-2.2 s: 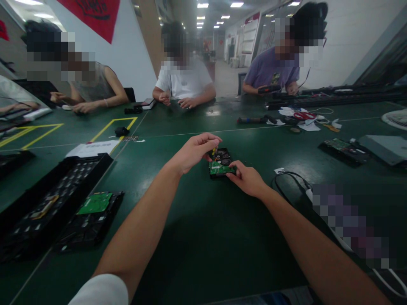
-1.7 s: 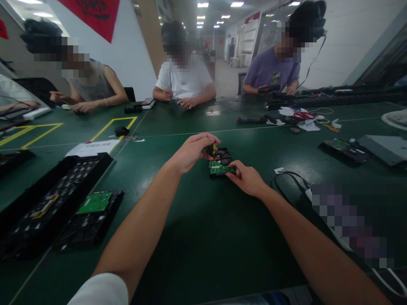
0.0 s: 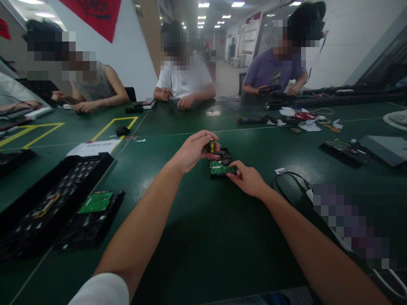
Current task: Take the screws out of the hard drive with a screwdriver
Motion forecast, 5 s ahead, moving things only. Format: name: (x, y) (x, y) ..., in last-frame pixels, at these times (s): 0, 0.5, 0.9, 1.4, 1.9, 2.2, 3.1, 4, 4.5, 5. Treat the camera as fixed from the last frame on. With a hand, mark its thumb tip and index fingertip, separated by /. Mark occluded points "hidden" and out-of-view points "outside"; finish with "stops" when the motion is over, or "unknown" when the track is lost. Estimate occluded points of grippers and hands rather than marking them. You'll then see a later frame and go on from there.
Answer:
left hand: (214, 135)/(217, 139) (219, 138)/(220, 142) (219, 139)/(222, 141) (219, 138)/(222, 140) (219, 135)/(223, 138) (218, 135)/(222, 137) (222, 140)/(226, 140) stops

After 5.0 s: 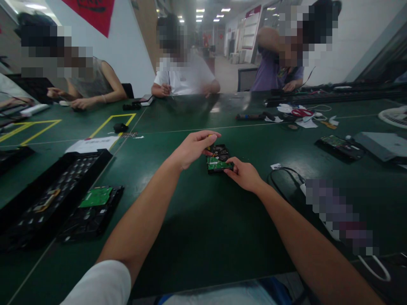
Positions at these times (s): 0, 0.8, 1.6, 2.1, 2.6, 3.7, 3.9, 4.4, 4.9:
left hand: (218, 137)/(222, 137) (220, 137)/(223, 137) (214, 134)/(215, 135) (215, 132)/(212, 137) (216, 135)/(215, 136) (218, 135)/(216, 138) (215, 133)/(213, 137) (217, 135)/(216, 138) (212, 134)/(216, 136)

